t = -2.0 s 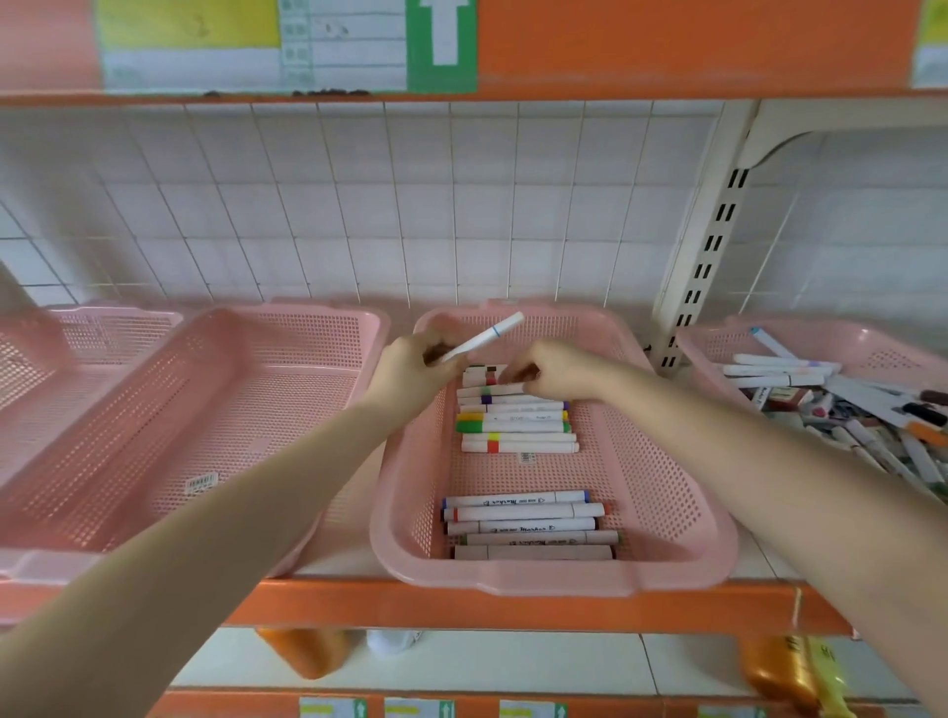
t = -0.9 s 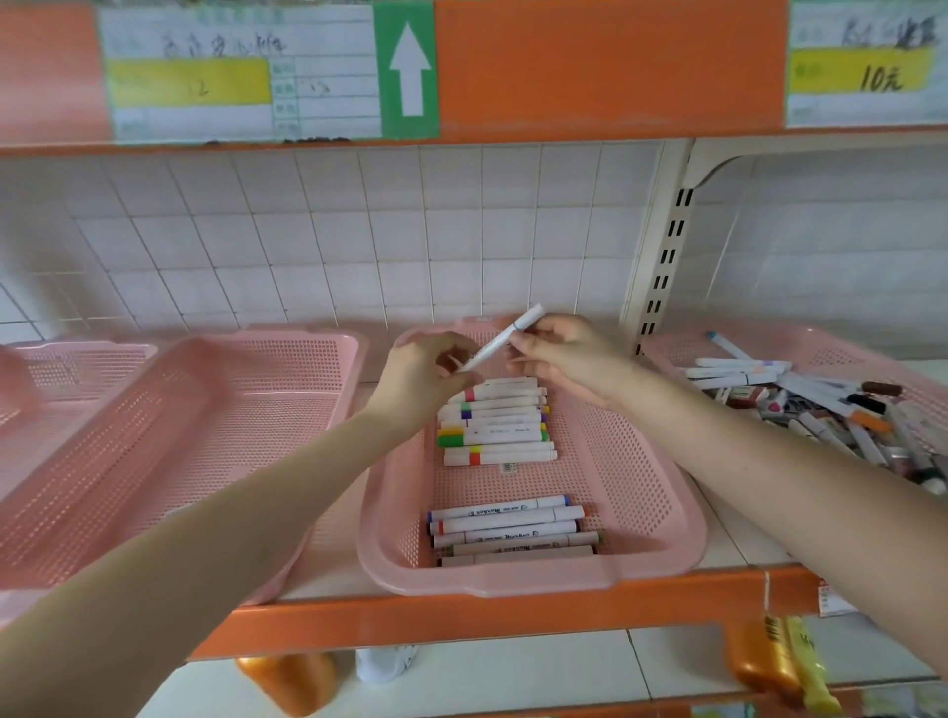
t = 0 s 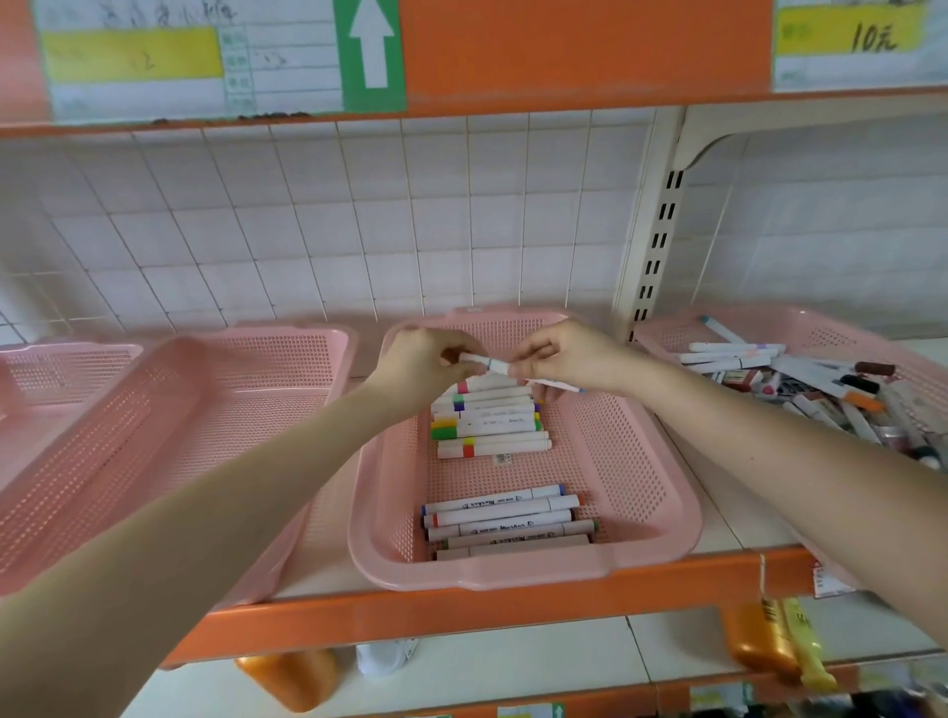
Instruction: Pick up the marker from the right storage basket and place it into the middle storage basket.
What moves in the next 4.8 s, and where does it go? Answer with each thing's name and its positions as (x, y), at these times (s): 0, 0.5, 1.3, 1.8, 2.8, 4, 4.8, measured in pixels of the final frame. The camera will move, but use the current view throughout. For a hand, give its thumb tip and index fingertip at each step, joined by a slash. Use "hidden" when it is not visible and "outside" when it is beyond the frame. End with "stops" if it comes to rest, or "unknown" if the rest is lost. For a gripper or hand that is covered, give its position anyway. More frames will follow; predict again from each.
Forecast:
white marker with grey band: (518, 372) (490, 375) hidden hidden hidden hidden hidden
white marker with pink end: hidden hidden hidden hidden (897, 320) (484, 346) (517, 356)
white marker with brown end: hidden hidden hidden hidden (753, 358) (421, 387) (426, 395)
left hand: (480, 363)/(483, 356) (444, 398)/(440, 394) (766, 380)/(764, 366) (766, 374)/(782, 348) (786, 342)/(785, 329) (437, 328)/(449, 321) (486, 364)/(477, 341)
right hand: (507, 371)/(504, 367) (541, 377)/(529, 378) (867, 403)/(861, 369) (901, 431)/(892, 379) (861, 319)/(853, 316) (494, 314)/(487, 296) (557, 356)/(543, 342)

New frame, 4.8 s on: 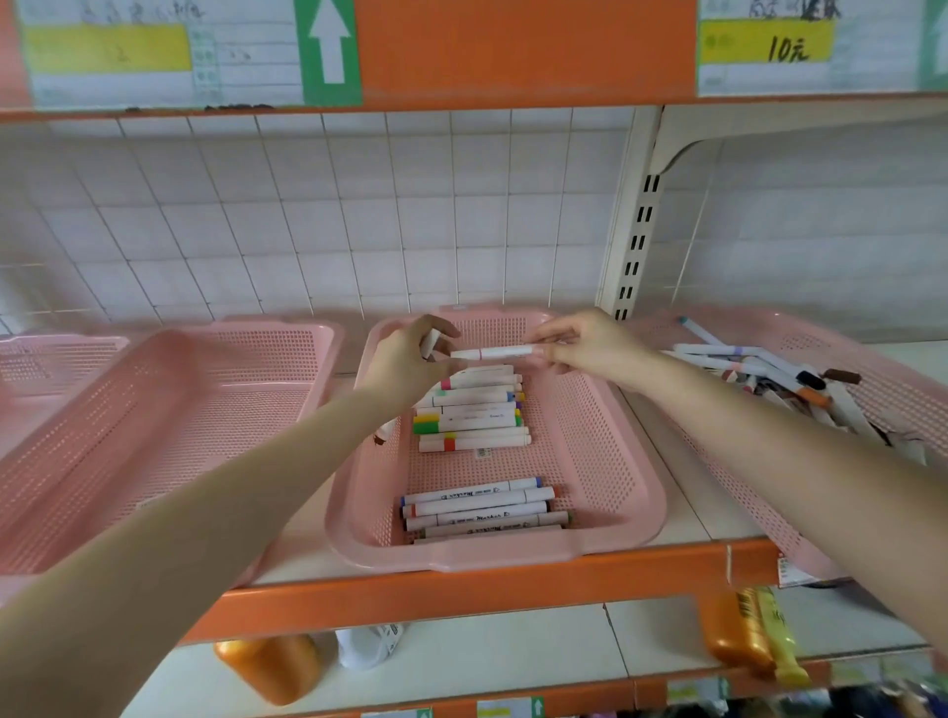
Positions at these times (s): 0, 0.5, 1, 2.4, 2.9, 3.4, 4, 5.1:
white marker with pink end: (496, 352) (476, 365) (465, 373) hidden hidden hidden hidden hidden
white marker with brown end: (406, 389) (397, 391) (418, 380) (483, 379) (475, 382) stops
left hand: (465, 359)/(457, 337) (432, 345)/(435, 341) (444, 318)/(452, 320) (440, 377)/(439, 372) (427, 372)/(426, 373) (420, 388)/(434, 366) (415, 379)/(441, 360) (451, 419)/(449, 382)
right hand: (535, 352)/(521, 339) (508, 354)/(510, 360) (459, 368)/(463, 372) (519, 380)/(510, 372) (521, 368)/(506, 360) (525, 376)/(505, 365) (523, 386)/(503, 367) (497, 403)/(486, 374)

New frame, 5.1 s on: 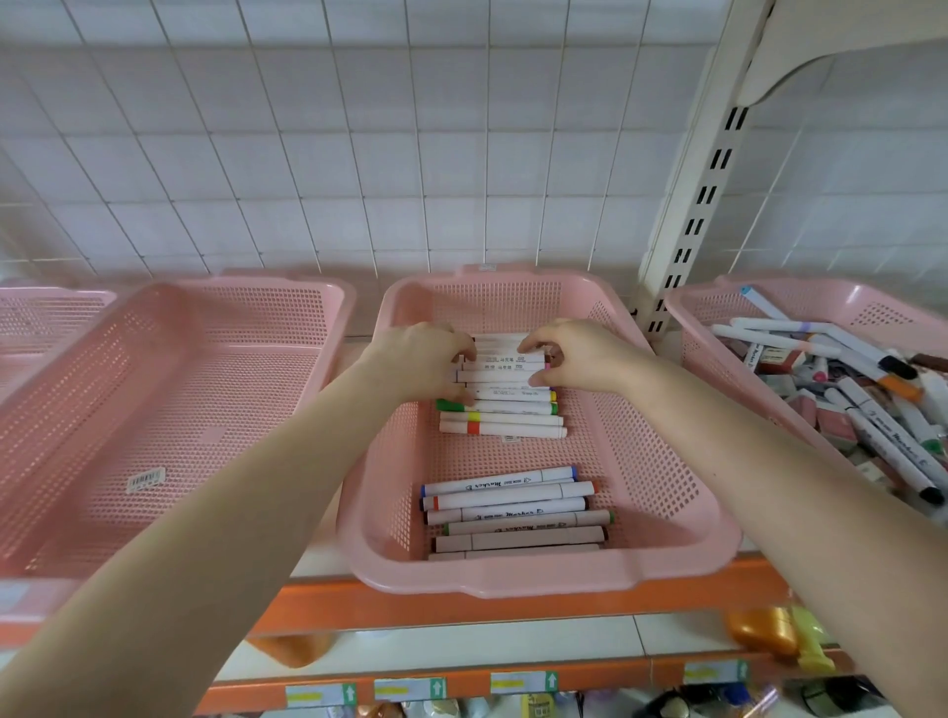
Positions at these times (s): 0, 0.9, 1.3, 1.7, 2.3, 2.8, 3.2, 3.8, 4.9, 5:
white marker with peach band: hidden (771, 332) (817, 342) (805, 340) (767, 266) (493, 314) (475, 352) (482, 352) (561, 362) (569, 374)
white marker with red end: hidden hidden hidden hidden (889, 329) (560, 366) (507, 462) (511, 492) stops
left hand: (476, 396)/(473, 353) (679, 325)/(681, 298) (800, 350)/(805, 330) (771, 343)/(776, 344) (719, 271)/(749, 262) (454, 319)/(481, 308) (433, 355)/(450, 338) (448, 361)/(468, 341) (493, 318)/(492, 312) (506, 315)/(503, 298)
right hand: (528, 379)/(516, 345) (770, 318)/(767, 280) (906, 406)/(893, 384) (845, 407)/(851, 397) (845, 303)/(819, 300) (554, 363)/(526, 354) (497, 459)/(484, 450) (541, 337)/(541, 339) (553, 319)/(538, 311) (537, 335)/(528, 328)

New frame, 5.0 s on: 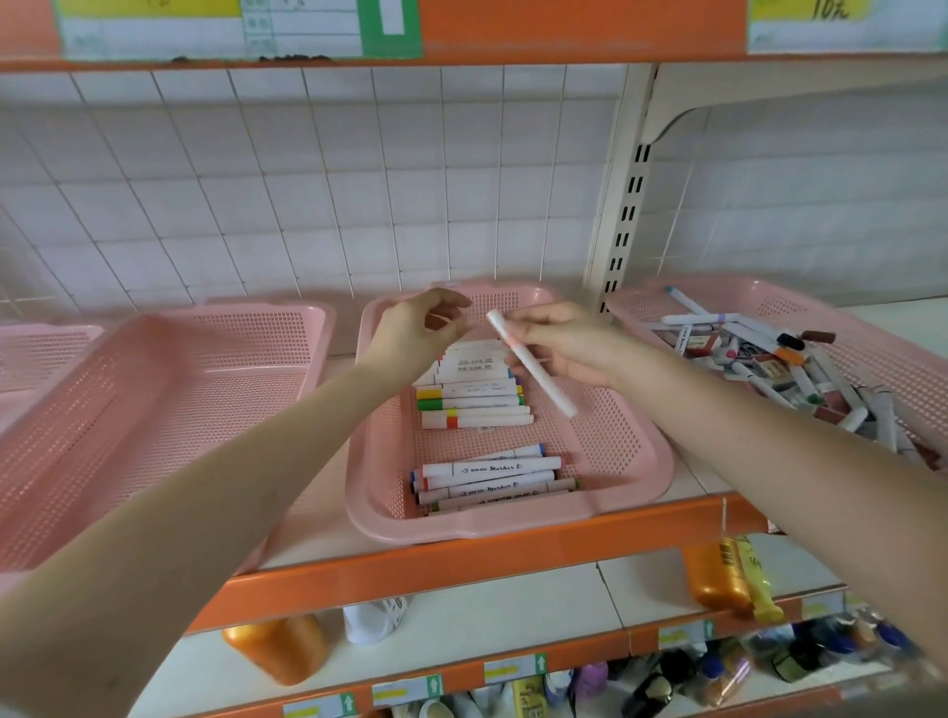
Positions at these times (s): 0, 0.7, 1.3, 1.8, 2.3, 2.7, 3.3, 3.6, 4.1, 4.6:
white marker with peach band: (530, 363) (475, 327) (462, 340) (472, 341) hidden hidden hidden hidden hidden hidden
white marker with purple band: hidden (697, 318) (697, 318) (697, 318) (697, 318) (697, 318) (697, 318) (711, 323) (737, 330) (765, 339)
white marker with light blue end: (689, 303) (689, 303) (689, 303) (689, 303) (689, 303) (689, 303) (689, 303) (689, 303) (691, 328) (684, 306)
left hand: (474, 318)/(470, 304) (437, 335)/(439, 319) (427, 338)/(433, 335) (436, 340)/(440, 329) (664, 315)/(673, 302) (681, 313)/(691, 299) (656, 319)/(652, 318) (648, 322)/(647, 314) (700, 339)/(675, 343) (700, 307)/(683, 306)
right hand: (502, 333)/(493, 328) (514, 330)/(502, 319) (497, 338)/(492, 334) (527, 304)/(510, 299) (791, 326)/(781, 314) (794, 316)/(782, 306) (731, 334)/(700, 314) (743, 327)/(720, 324) (741, 328)/(729, 330) (750, 332)/(727, 326)

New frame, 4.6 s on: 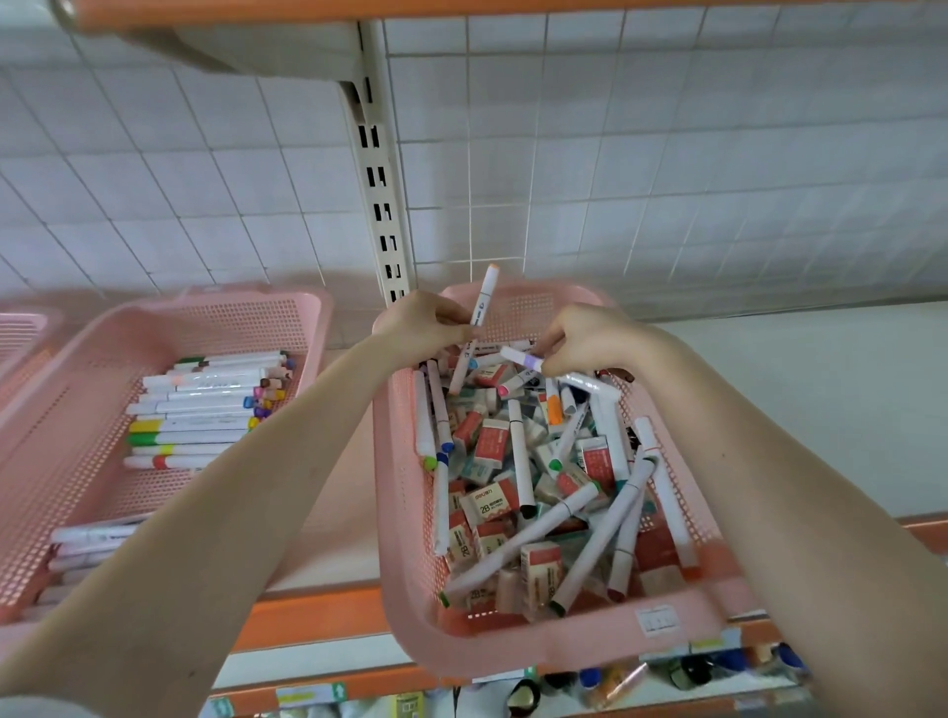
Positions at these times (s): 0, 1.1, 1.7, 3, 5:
white marker with purple band: (557, 373) (240, 363) (205, 369) hidden (220, 371)
white marker with light blue end: (476, 326) (73, 376) (57, 402) (141, 432) (173, 496)
left hand: (483, 330)/(475, 325) (71, 388)/(82, 375) (55, 403)/(57, 393) (38, 408)/(41, 395) unknown
right hand: (536, 365)/(525, 353) (231, 355)/(250, 372) (197, 363)/(222, 369) (89, 441)/(91, 441) (189, 425)/(189, 420)

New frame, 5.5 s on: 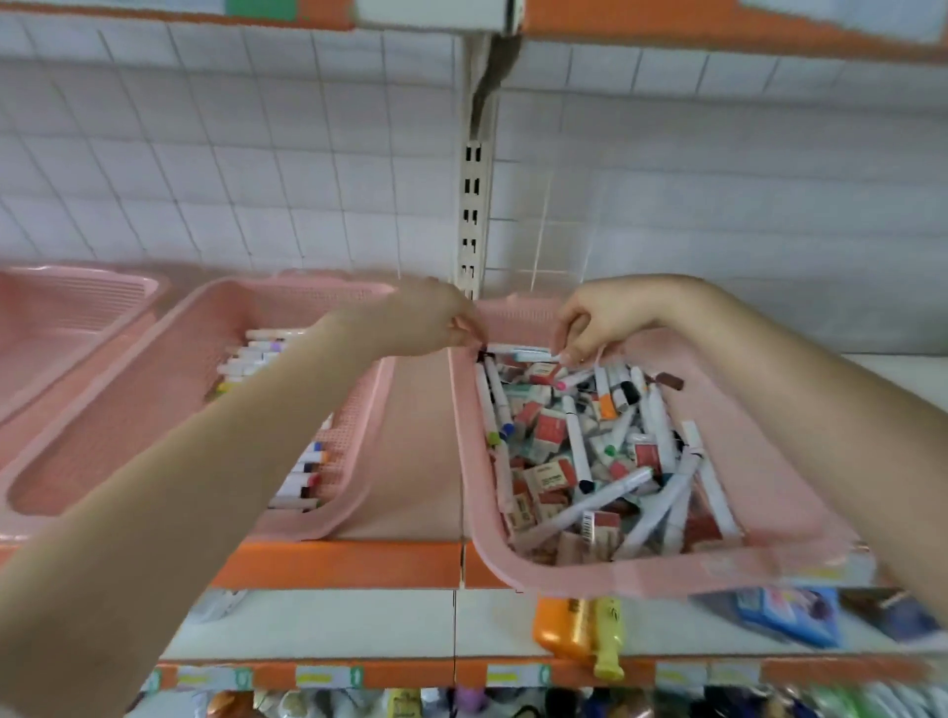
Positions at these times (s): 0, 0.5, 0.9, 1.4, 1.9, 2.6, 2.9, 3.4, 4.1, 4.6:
white marker with dark blue ends: (498, 395) (498, 395) (505, 413) (517, 410) (475, 321) (187, 360) (173, 353) (167, 358) (170, 359) (187, 376)
white marker with magenta end: (575, 378) (584, 386) (590, 381) (592, 371) (538, 306) (338, 322) (306, 355) (280, 378) (259, 450) (259, 452)
right hand: (560, 364)/(552, 357) (577, 397)/(555, 382) (583, 389)/(559, 379) (580, 384)/(562, 371) (522, 313)/(498, 297) (318, 315)/(309, 323) (291, 354)/(281, 355) (255, 384)/(258, 380) (237, 453)/(247, 450) (224, 336)/(216, 332)

